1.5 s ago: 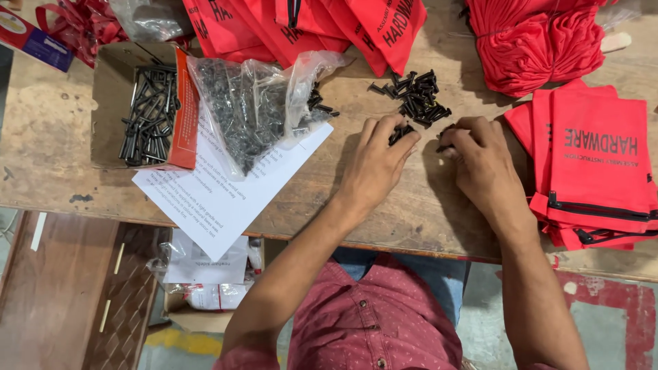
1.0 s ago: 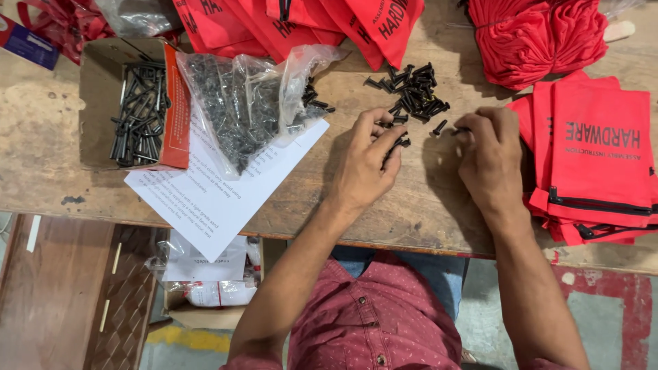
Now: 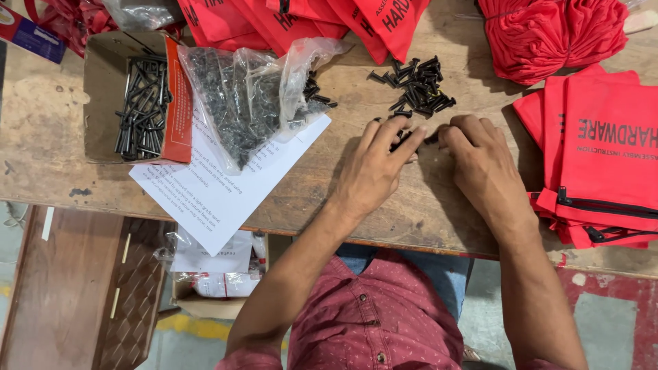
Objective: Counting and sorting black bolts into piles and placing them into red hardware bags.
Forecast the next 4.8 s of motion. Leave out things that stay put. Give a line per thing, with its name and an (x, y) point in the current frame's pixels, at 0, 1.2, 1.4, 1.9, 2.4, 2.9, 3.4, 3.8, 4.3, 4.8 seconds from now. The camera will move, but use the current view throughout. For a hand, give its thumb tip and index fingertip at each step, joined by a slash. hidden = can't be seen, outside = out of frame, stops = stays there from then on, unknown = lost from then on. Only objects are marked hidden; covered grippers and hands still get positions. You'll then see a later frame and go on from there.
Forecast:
handful of black bolts: (401, 137) hidden hidden hidden (365, 173) (375, 174) (374, 169) (376, 168) (371, 169) (353, 172)
handful of black bolts: hidden hidden hidden hidden hidden (486, 128) (517, 130) (500, 135) (494, 133) hidden
left hand: (397, 160)/(421, 133) (390, 170)/(413, 148) (387, 171)/(413, 145) (387, 166)/(404, 145) (351, 154)/(357, 145) (354, 166)/(386, 142) (360, 171)/(388, 138) (361, 165)/(391, 137) (351, 164)/(384, 138) (321, 171)/(363, 139)
right hand: (464, 155)/(444, 138) (447, 147)/(426, 121) (441, 141)/(436, 122) (452, 147)/(435, 122) (467, 128)/(470, 128) (484, 124)/(490, 127) (529, 126)/(522, 133) (521, 127)/(503, 133) (531, 120)/(491, 133) (409, 142)/(411, 129)

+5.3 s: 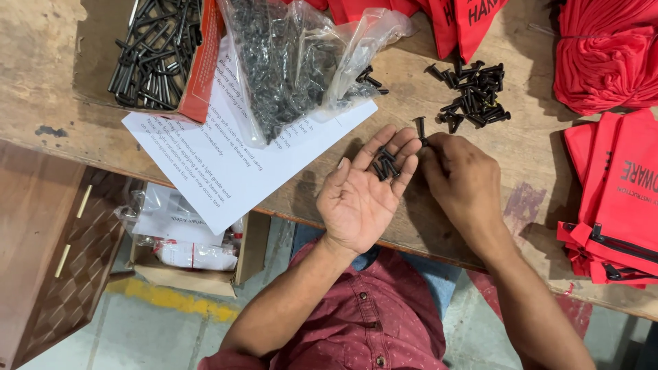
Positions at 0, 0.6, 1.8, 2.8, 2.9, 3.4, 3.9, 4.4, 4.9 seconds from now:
handful of black bolts: (385, 164) (384, 160) (398, 167) (398, 169) (397, 169) (397, 173) (393, 174) (391, 180) (412, 197)
handful of black bolts: hidden (495, 169) (490, 178) (488, 180) (487, 180) (484, 183) (481, 186) (481, 188) hidden
left hand: (344, 158)/(392, 128) (347, 154)/(394, 125) (360, 157)/(405, 129) (359, 158)/(405, 132) (359, 158)/(405, 132) (389, 187)/(409, 135) (396, 182)/(405, 141) (396, 179)/(406, 151) (392, 173)/(428, 160)
right hand: (428, 153)/(434, 142) (514, 164)/(496, 160) (499, 189)/(484, 140) (499, 200)/(481, 142) (495, 202)/(478, 142) (502, 205)/(480, 147) (500, 207)/(476, 151) (500, 207)/(473, 152) (452, 206)/(424, 166)

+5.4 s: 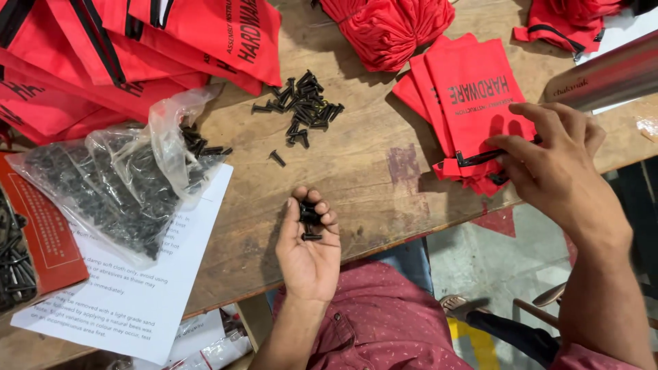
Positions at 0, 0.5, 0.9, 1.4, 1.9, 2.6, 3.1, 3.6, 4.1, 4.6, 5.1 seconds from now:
red zippered hardware pouch: (481, 105) (408, 140) (367, 154) (357, 170) (353, 177) (317, 185) (327, 183) (342, 34) (262, 36) stops
handful of black bolts: (309, 218) (319, 228) (320, 229) (315, 220) (320, 211) hidden hidden hidden hidden hidden hidden
left hand: (288, 204)/(302, 194) (297, 210)/(312, 201) (301, 216)/(319, 191) (284, 204)/(307, 188) (274, 203)/(317, 179) (283, 209)/(312, 202) (343, 222)/(301, 176) (308, 211)/(275, 150) (305, 199)/(297, 175) (299, 144)/(298, 117) (313, 166)/(307, 152)
right hand: (503, 164)/(494, 144) (405, 176)/(404, 164) (361, 181)/(361, 176) (355, 197)/(351, 199) (354, 198)/(351, 202) (351, 205)/(349, 200) (368, 191)/(366, 177) (336, 129)/(339, 106) (306, 52)/(306, 39) (319, 137)/(310, 113) (336, 158)/(326, 147)

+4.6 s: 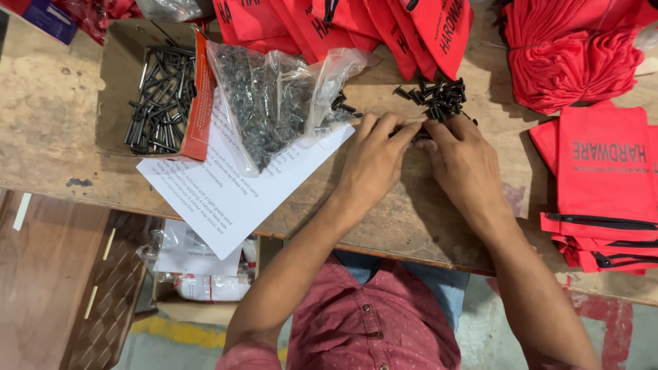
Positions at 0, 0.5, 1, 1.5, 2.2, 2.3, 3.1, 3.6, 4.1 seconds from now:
handful of black bolts: hidden (401, 148) (394, 143) (388, 139) (388, 166) (390, 170) (368, 164) stops
left hand: (403, 146)/(417, 121) (408, 170)/(410, 155) (401, 160)/(417, 143) (385, 150)/(405, 136) (365, 154)/(397, 134) (358, 153)/(396, 134) (315, 160)/(367, 131) (320, 158)/(370, 133) (321, 157)/(374, 133)
right hand: (427, 146)/(428, 121) (432, 171)/(429, 158) (446, 158)/(433, 140) (464, 147)/(463, 142) (505, 133)/(461, 134) (510, 133)/(454, 131) (414, 137)/(421, 131) (444, 133)/(436, 130) (469, 126)/(470, 112)

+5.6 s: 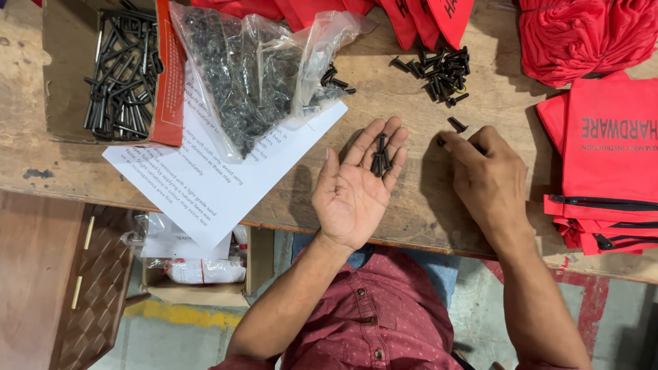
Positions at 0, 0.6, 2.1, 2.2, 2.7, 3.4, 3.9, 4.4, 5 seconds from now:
handful of black bolts: hidden (503, 157) (493, 170) (493, 170) (495, 165) (497, 159) (503, 161) (498, 164) (496, 166)
right hand: (458, 146)/(454, 133) (562, 151)/(495, 125) (519, 168)/(480, 133) (518, 167)/(481, 139) (473, 139)/(481, 122) (542, 140)/(496, 120) (543, 153)/(495, 123) (534, 160)/(491, 123) (523, 170)/(493, 126)

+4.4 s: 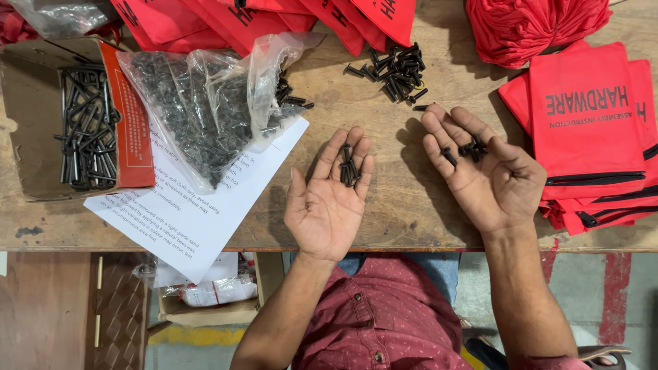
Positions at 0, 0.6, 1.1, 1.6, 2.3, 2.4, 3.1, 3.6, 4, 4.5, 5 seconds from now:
handful of black bolts: (468, 150) (466, 153) (469, 159) (469, 160) (465, 161) (464, 160) (464, 159) (457, 157) (457, 160) (460, 161) (463, 160)
left hand: (291, 167)/(343, 132) (292, 167)/(344, 132) (293, 168)/(345, 132) (292, 169)/(344, 133) (292, 170)/(344, 135) (292, 171)/(344, 134) (353, 190)/(350, 133) (351, 181)/(349, 134) (350, 181)/(350, 137) (359, 182)/(350, 138) (345, 174)/(353, 137)
right hand: (500, 141)/(455, 111) (491, 152)/(456, 114) (493, 155)/(462, 117) (492, 155)/(465, 118) (463, 179)/(447, 123) (458, 179)/(446, 123) (473, 174)/(450, 126) (490, 141)/(446, 120) (488, 146)/(448, 124) (491, 146)/(450, 123) (497, 147)/(454, 124)

